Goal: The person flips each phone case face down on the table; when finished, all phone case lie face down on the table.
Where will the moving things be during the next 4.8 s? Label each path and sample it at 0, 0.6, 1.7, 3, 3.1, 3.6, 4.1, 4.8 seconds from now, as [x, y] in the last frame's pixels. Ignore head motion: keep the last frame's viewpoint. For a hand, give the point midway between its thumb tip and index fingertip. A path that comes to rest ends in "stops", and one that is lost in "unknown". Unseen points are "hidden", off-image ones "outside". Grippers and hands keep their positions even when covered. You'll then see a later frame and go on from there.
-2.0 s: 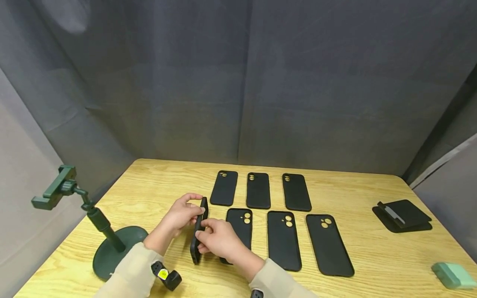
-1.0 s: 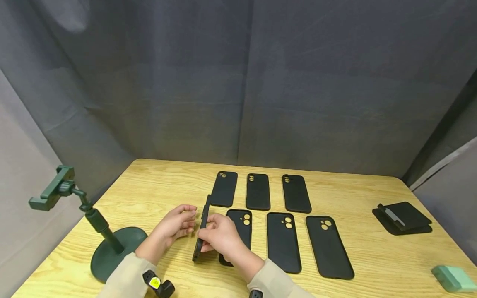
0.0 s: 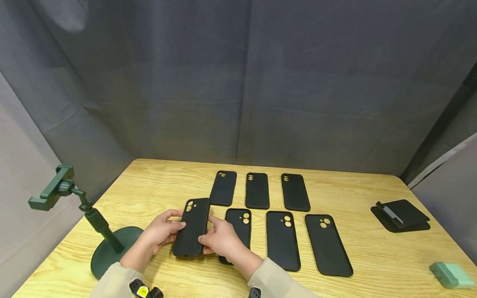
left hand: [194, 216] [195, 223] [200, 213] [233, 219] [233, 219] [236, 220] [234, 215] [233, 209]
right hand: [211, 224] [212, 235] [221, 221] [256, 234] [255, 234] [257, 233] [255, 232] [244, 237]

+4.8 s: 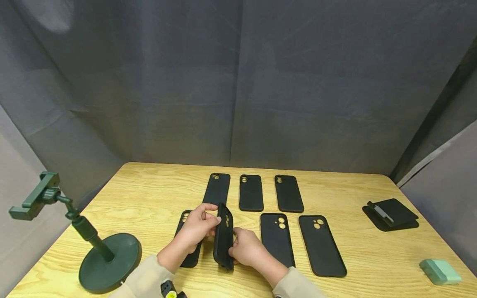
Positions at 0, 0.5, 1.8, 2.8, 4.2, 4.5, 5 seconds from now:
black phone case: [224, 236] [224, 237] [228, 238] [230, 224] [228, 240] stops
left hand: [227, 212] [230, 212] [236, 213] [231, 215] [229, 231] stops
right hand: [238, 240] [235, 239] [230, 235] [238, 223] [244, 242] stops

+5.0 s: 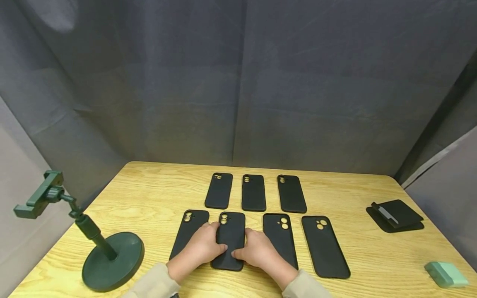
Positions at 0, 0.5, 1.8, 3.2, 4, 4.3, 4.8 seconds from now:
left hand: [231, 233] [238, 228] [272, 224] [272, 222] [275, 214] stops
right hand: [246, 239] [249, 232] [295, 234] [295, 241] [281, 244] stops

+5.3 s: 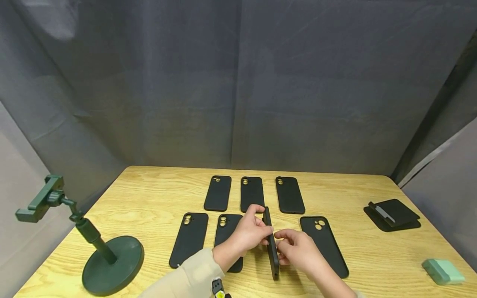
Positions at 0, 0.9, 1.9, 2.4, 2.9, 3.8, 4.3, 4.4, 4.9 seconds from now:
black phone case: [271, 243] [275, 241] [281, 227] [281, 238] [281, 243] stops
left hand: [276, 216] [278, 219] [276, 225] [276, 236] [275, 241] [274, 240] [279, 226] [282, 227] [298, 230]
right hand: [282, 237] [280, 239] [295, 228] [297, 240] [296, 247] [292, 248] [302, 235] [305, 234] [322, 232]

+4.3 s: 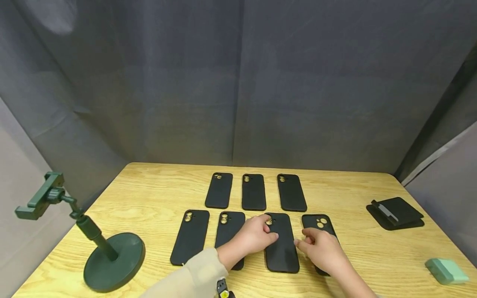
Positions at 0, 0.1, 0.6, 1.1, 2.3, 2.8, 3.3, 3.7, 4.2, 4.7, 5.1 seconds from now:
left hand: [280, 224] [284, 225] [300, 228] [309, 221] [313, 222] [314, 214] [313, 212] [315, 212] stops
right hand: [304, 234] [306, 233] [324, 230] [342, 232] [346, 244] [337, 244] [326, 246] [325, 246] [325, 240] [325, 234] [323, 237]

